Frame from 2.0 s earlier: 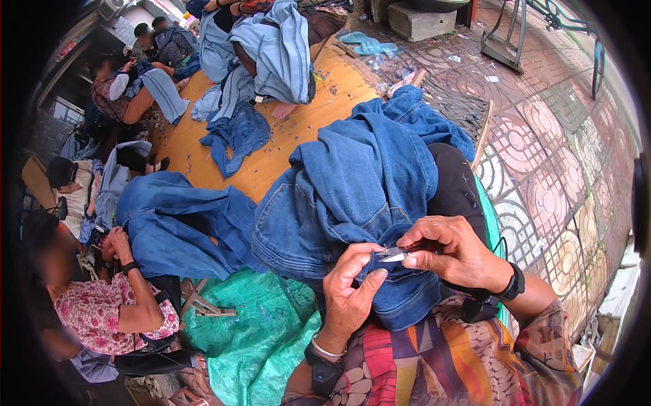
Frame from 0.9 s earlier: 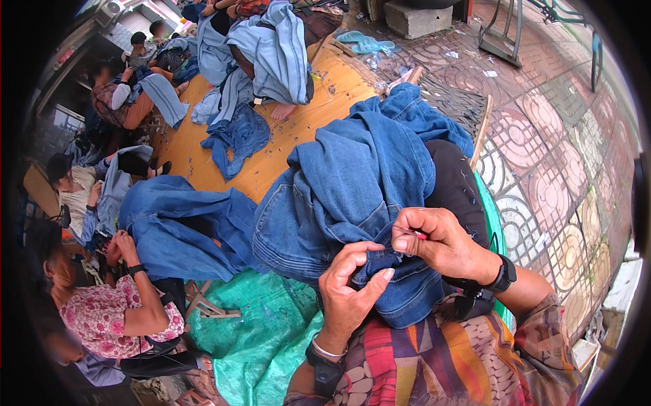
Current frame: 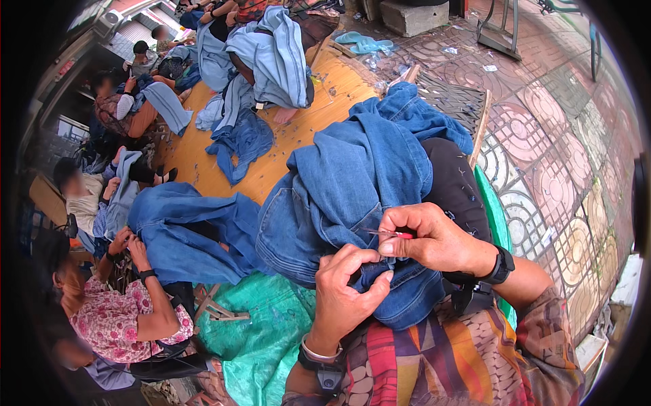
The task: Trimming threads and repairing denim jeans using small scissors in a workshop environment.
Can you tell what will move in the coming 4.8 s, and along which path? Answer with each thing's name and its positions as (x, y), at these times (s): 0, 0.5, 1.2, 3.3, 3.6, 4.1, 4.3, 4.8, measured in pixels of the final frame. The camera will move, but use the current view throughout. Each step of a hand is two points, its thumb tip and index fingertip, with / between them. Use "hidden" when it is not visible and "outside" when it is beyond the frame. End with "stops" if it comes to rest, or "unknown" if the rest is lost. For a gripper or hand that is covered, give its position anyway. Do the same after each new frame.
small red-handled thread snips: (395, 235) (398, 217) (396, 273) (388, 273) (393, 260) (412, 229) (413, 241) (480, 160)
left hand: (387, 270)/(379, 260) (362, 256)/(361, 263) (351, 250)/(357, 257) (353, 248)/(359, 255) (354, 251)/(361, 255) (338, 264)/(354, 236) (337, 271)/(346, 232) (354, 283)/(347, 239)
right hand: (381, 251)/(385, 245) (383, 233)/(392, 227) (406, 279)/(403, 261) (398, 278)/(399, 266) (385, 277)/(375, 244) (389, 237)/(402, 236) (393, 250)/(395, 241) (462, 171)/(462, 148)

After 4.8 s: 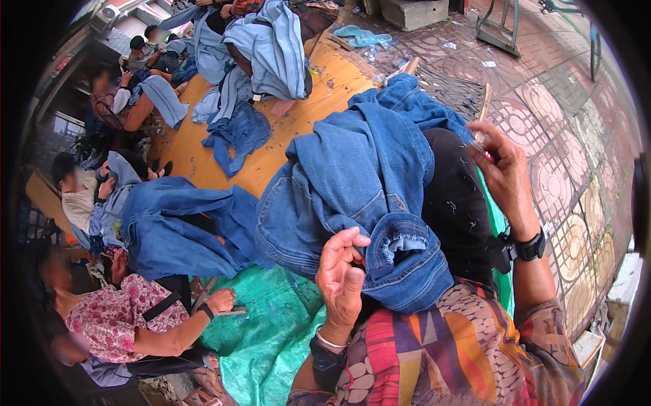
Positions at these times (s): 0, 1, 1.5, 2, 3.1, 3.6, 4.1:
dark blue denim jeans: (359, 188) (361, 190) (362, 192) (366, 189) (351, 201) (343, 187) (349, 182)
small red-handled thread snips: (482, 150) (439, 214) (452, 201) (447, 188) (421, 208) (383, 299) (352, 319)
left hand: (357, 273)/(349, 228) (381, 274)/(361, 242) (365, 280)/(353, 251) (397, 280)/(376, 247) (435, 303)/(444, 288) (381, 279)/(368, 259) (353, 271)/(343, 245)
right hand: (464, 161)/(465, 138) (414, 225)/(421, 217) (428, 209)/(428, 211) (428, 200)/(432, 208) (417, 238)/(419, 216) (383, 295)/(379, 280) (355, 305)/(350, 296)

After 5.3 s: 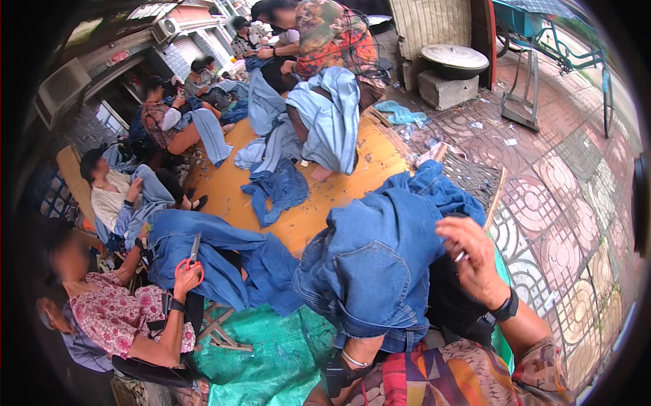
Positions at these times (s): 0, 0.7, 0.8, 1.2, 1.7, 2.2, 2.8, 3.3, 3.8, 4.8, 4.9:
dark blue denim jeans: (378, 249) (377, 248) (374, 247) (376, 254) (383, 251) (389, 253) (394, 238) (391, 229) (391, 229) (391, 237) (391, 237)
small red-handled thread snips: (461, 256) (402, 254) (417, 243) (408, 305) (418, 239) (421, 240) (426, 240) (450, 204) (443, 221) (431, 235) (431, 234)
left hand: (369, 291)/(377, 277) (389, 270)/(396, 261) (388, 272)/(396, 263) (386, 279)/(397, 271) (412, 280)/(411, 273) (347, 282)/(365, 267) (366, 237)/(379, 226) (407, 273)/(396, 268) (408, 249)/(394, 246) (392, 269)/(383, 245) (392, 271)/(384, 246)
right hand: (458, 244)/(443, 226) (390, 260)/(387, 263) (395, 260)/(392, 264) (395, 312)/(397, 299) (403, 239)/(415, 242) (403, 242)/(416, 246) (402, 250)/(407, 251) (433, 204)/(438, 217) (418, 227)/(421, 236) (413, 242)/(414, 251) (412, 242)/(413, 251)

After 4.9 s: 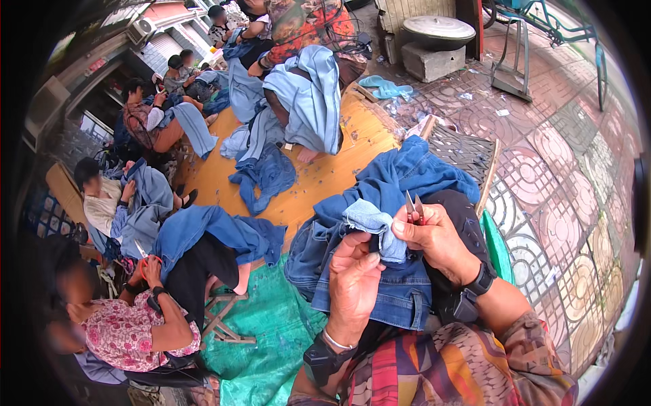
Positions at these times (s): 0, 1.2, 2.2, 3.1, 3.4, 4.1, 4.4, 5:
dark blue denim jeans: (371, 218) (374, 212) (371, 219) (388, 203) (383, 213) stops
small red-handled thread snips: (415, 212) (425, 209) (417, 273) (435, 259) (435, 236) (411, 254) (414, 252) (419, 274)
left hand: (376, 255)/(365, 229) (369, 238)/(375, 229) (315, 254)/(334, 230) (410, 278)/(388, 242) (400, 267)/(395, 254) (395, 265)/(388, 257) (396, 266)/(390, 255) (391, 276)/(388, 273)
right hand: (395, 222)/(397, 232) (400, 216)/(393, 222) (384, 290)/(394, 266) (409, 257)/(416, 255) (409, 244)/(416, 248) (412, 267)/(410, 245) (413, 265)/(412, 246) (415, 274)/(403, 265)

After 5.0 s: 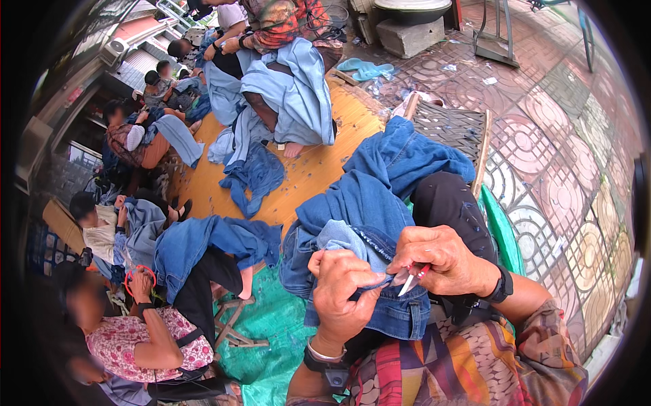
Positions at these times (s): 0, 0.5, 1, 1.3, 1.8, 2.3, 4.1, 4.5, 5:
small red-handled thread snips: (412, 276) (418, 274) (449, 238) (411, 287) (431, 223) (422, 258) (480, 221) (408, 274) (418, 230)
left hand: (384, 280)/(379, 278) (385, 285)/(388, 288) (380, 288)/(376, 287) (384, 289)/(380, 284) (391, 284)/(386, 273) (395, 283)/(385, 273) (396, 291)/(387, 282) (392, 284)/(382, 276) (387, 283)/(377, 270)
right hand: (409, 276)/(393, 270) (408, 272)/(401, 268) (418, 257)/(425, 245) (410, 278)/(401, 276) (405, 243)/(410, 248) (424, 276)/(424, 249) (457, 228)/(463, 216) (409, 276)/(397, 271) (418, 232)/(402, 225)

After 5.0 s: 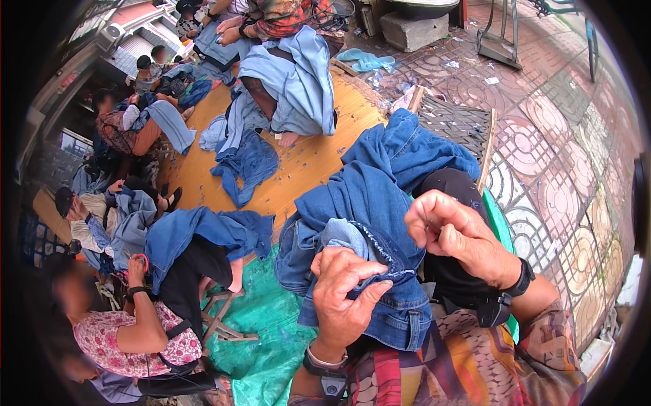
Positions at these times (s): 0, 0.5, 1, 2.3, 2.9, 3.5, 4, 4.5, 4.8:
small red-handled thread snips: (432, 229) (411, 260) (412, 261) (440, 239) (453, 243) (403, 270) (438, 240) (423, 262) (478, 199)
right hand: (434, 231)/(414, 223) (427, 270)/(421, 246) (438, 276)/(426, 250) (426, 269)/(425, 233) (429, 270)/(432, 257) (411, 284)/(415, 260) (431, 255)/(426, 241) (411, 260)/(417, 254) (454, 210)/(466, 215)

